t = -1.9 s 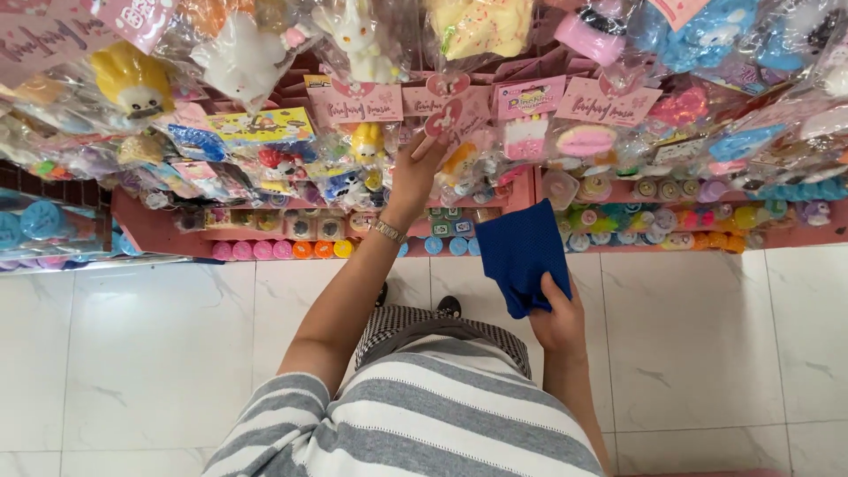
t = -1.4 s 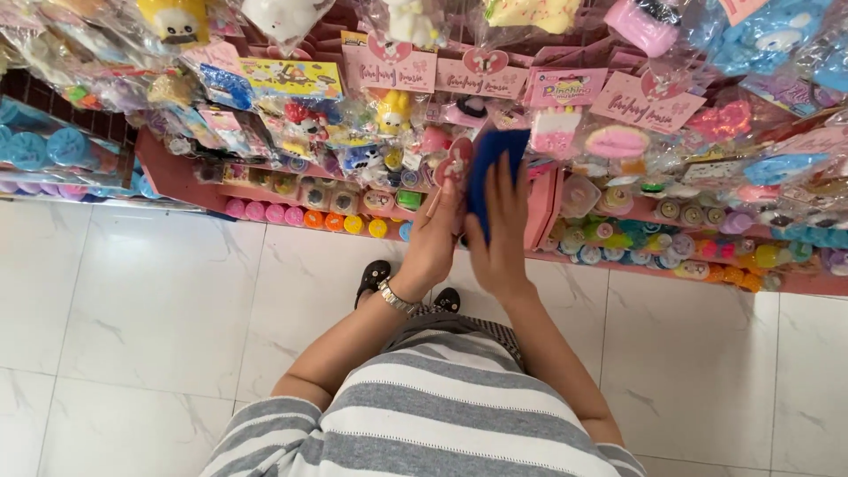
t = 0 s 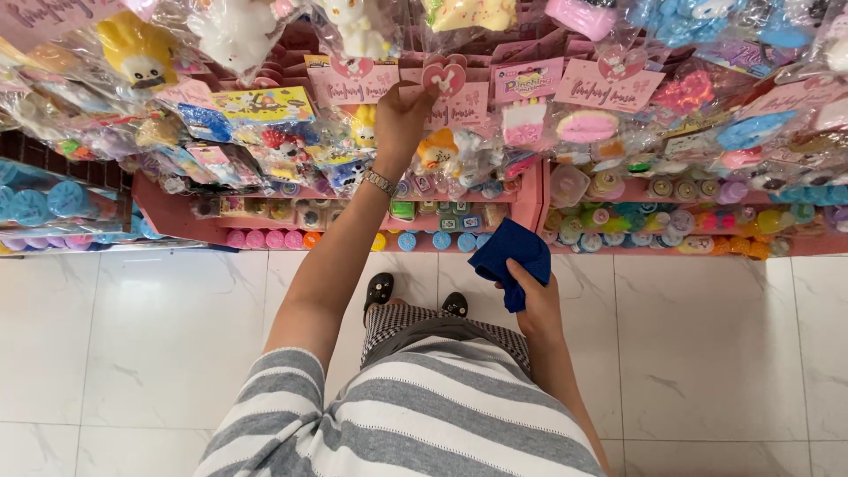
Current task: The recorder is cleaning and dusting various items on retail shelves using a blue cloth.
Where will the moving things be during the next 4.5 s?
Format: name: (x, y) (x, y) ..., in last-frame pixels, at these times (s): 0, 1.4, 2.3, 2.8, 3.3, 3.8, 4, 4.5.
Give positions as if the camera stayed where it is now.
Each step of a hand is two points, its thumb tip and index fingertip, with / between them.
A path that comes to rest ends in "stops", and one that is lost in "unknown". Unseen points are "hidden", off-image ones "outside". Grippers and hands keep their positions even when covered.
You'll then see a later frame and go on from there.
blue cloth: (511, 258) (511, 257) (550, 248) (577, 155) (580, 222) (580, 238) (581, 245) (579, 250)
orange toy packet with pink heart header: (441, 126) (411, 64) stops
pink oval squishy packet with pink heart header: (598, 106) (598, 106) (589, 115) (547, 171) (553, 179) (556, 70) (549, 63) (540, 59)
left hand: (435, 87)/(430, 90) (554, 123)/(546, 88) (553, 101)/(548, 78) (524, 185)/(535, 178) (530, 153)/(538, 144) (532, 53)/(530, 57) (521, 45)/(519, 45) (515, 54)/(502, 43)
right hand: (514, 261)/(512, 250) (512, 260)/(511, 252) (567, 250)/(555, 238) (558, 175)/(595, 147) (553, 209)/(571, 187) (578, 233)/(580, 224) (581, 240)/(584, 233) (580, 245)/(584, 235)

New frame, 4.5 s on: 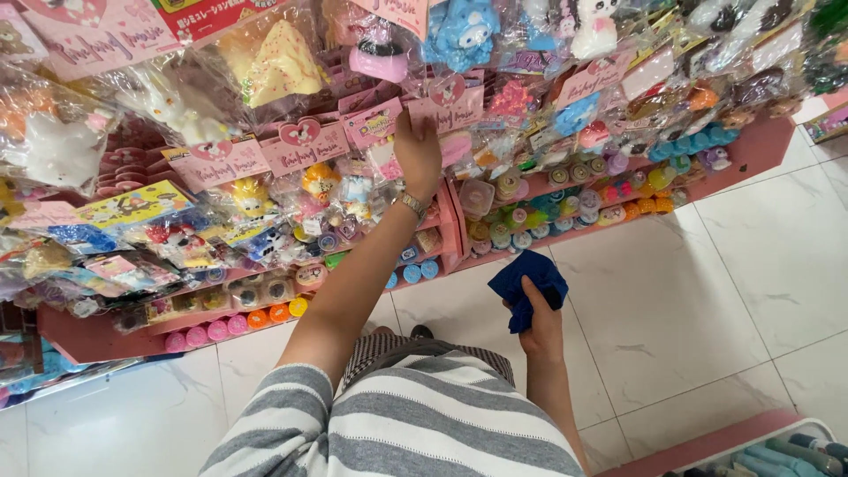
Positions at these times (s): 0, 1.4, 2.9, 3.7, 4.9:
blue cloth: (529, 285) (554, 291) (611, 282) (613, 269) (625, 317)
pink oval squishy packet with pink heart header: (448, 125) hidden (397, 199) stops
white unicorn cat packet with bright pink header: (595, 27) outside (590, 163) (568, 58) (488, 89)
brown and white bear packet with red and cream header: hidden (838, 2) (838, 2) (838, 2) (826, 98)
left hand: (429, 118)/(414, 110) outside (572, 127)/(578, 132) outside (772, 92)/(766, 81)
right hand: (527, 281)/(529, 269) (584, 294)/(560, 278) (592, 281)/(615, 257) (600, 272)/(614, 249) (624, 316)/(634, 297)

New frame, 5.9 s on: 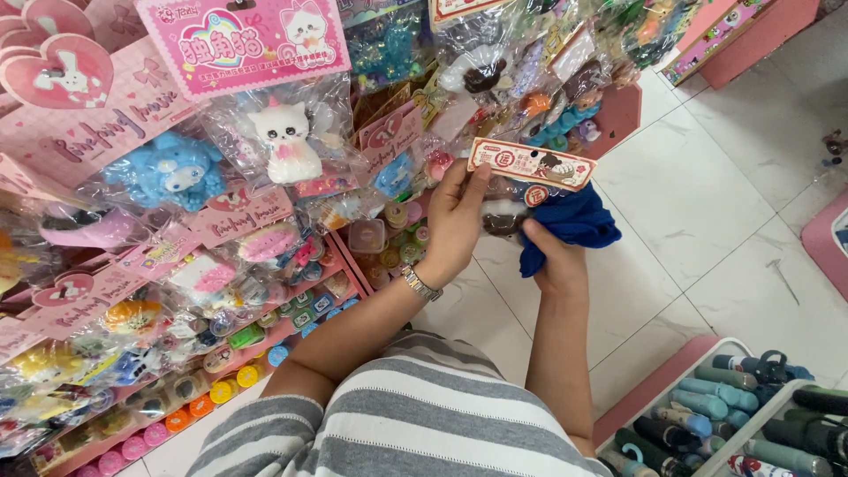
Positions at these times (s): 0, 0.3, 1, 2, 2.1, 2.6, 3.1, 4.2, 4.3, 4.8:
blue cloth: (572, 223) (576, 229) (580, 217) (535, 220) (528, 223) (512, 230) (423, 224) (469, 235) (470, 236) (477, 236)
brown and white bear packet with red and cream header: (522, 195) (524, 201) outside (320, 11) stops
blue bunny packet with pink heart header: (391, 156) (391, 156) (391, 156) (391, 156) (372, 148) (379, 166) (394, 179) (362, 170) (359, 164) (350, 162)
left hand: (483, 170)/(494, 171) (499, 178)/(505, 171) outside (367, 185)/(340, 187) (368, 188)/(355, 193) (365, 199)/(370, 190) (396, 221)/(401, 206) (339, 194)/(348, 193) (333, 187)/(340, 184) (322, 186)/(332, 191)
right hand: (526, 224)/(544, 197) (527, 227)/(545, 203) (560, 215)/(563, 206) (521, 226)/(520, 216) (515, 231)/(513, 220) (508, 236)/(501, 223) (405, 250)/(417, 192) (453, 249)/(453, 237) (454, 250)/(453, 237) (459, 250)/(460, 237)

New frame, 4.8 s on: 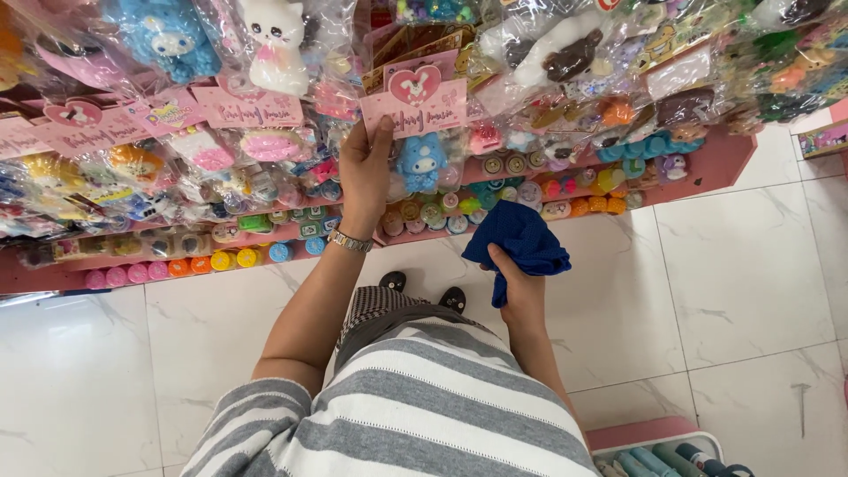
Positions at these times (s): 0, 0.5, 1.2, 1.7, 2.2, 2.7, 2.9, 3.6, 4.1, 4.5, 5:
blue cloth: (517, 244) (523, 246) (537, 252) (542, 255) (616, 253) (669, 214) (663, 264) (612, 297) (613, 293) (613, 286) (615, 286)
blue bunny packet with pink heart header: (417, 134) (197, 188) stops
brown and white bear packet with red and cream header: (791, 11) (791, 11) (791, 11) outside (773, 70) (630, 236) (627, 243) (697, 17) outside outside outside
left hand: (387, 122)/(395, 131) (374, 133)/(333, 115) outside outside (669, 37)/(684, 18) (603, 231)/(619, 220) (589, 201)/(599, 198) outside outside outside (592, 95)/(579, 57)
right hand: (492, 249)/(500, 236) (501, 251)/(507, 239) (513, 254)/(520, 242) (521, 258)/(526, 247) (615, 262)/(602, 247) (651, 212)/(634, 193) (640, 251)/(648, 218) (589, 292)/(612, 280) (592, 290)/(614, 275) (592, 284)/(614, 267) (594, 282)/(613, 267)

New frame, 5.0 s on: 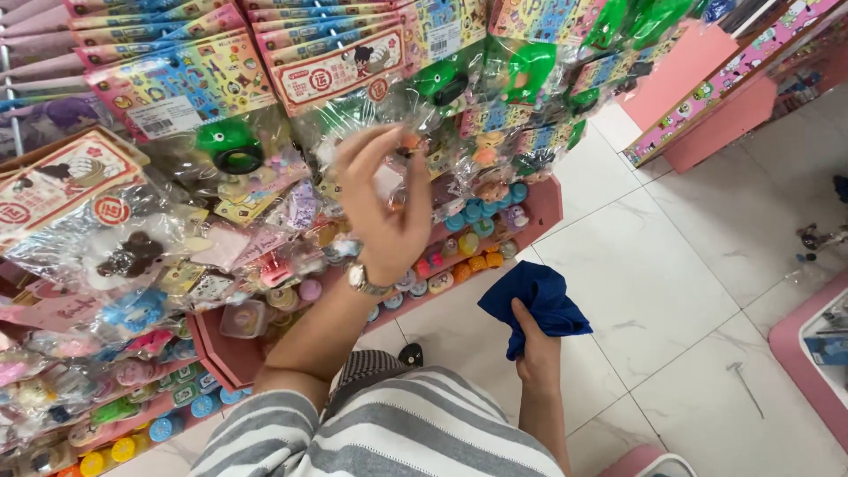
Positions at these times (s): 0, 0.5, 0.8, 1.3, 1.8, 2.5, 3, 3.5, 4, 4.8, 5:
blue cloth: (534, 302) (530, 311) (531, 310) (572, 271) (623, 249) (573, 277) (575, 284) (566, 281) (552, 278) (554, 275) (551, 270)
green toy packet with colourful cartoon header: (535, 46) (535, 46) (599, 51) (613, 204) (559, 231) (542, 97) (592, 36) (569, 40) (476, 62) stops
left hand: (420, 155)/(394, 134) (549, 58)/(511, 24) (569, 46)/(560, 62) (565, 226)/(573, 218) (523, 216)/(535, 211) (514, 93)/(514, 93) (569, 6)/(555, 27) (554, 18)/(543, 23) (463, 124)/(401, 88) (436, 93)/(414, 94) (433, 96)/(407, 110)
right hand: (516, 304)/(527, 287) (512, 311)/(522, 297) (536, 312)/(529, 297) (554, 275)/(594, 248) (599, 249)/(600, 201) (549, 274)/(562, 260) (553, 281)/(566, 270) (547, 281)/(558, 266) (532, 281)/(540, 264) stops

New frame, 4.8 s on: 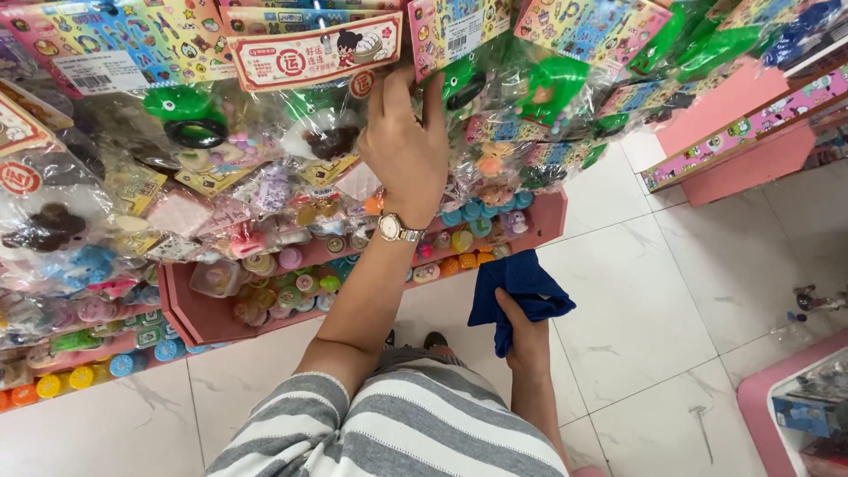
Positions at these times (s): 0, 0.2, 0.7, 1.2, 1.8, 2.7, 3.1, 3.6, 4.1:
blue cloth: (521, 293) (520, 287) (507, 274) (429, 240) (495, 252) (489, 259) (484, 260) (487, 268) (470, 269)
green toy with black ring packet, colourful header: (458, 56) (457, 56) (450, 69) (434, 168) (450, 236) (388, 61) (382, 56) stops
left hand: (437, 77)/(412, 71) (433, 80)/(402, 88) (420, 75)/(413, 83) (396, 204)/(409, 202) (421, 218)/(422, 221) (365, 31)/(337, 18) (378, 75)/(313, 39) (335, 189)/(299, 178) (292, 175)/(278, 181)
right hand: (501, 295)/(510, 276) (502, 289)/(509, 272) (509, 271)/(500, 253) (417, 255)/(430, 193) (458, 253)/(471, 216) (471, 258)/(473, 243) (467, 256)/(468, 242) (475, 267)/(474, 255) (458, 269)/(458, 256)

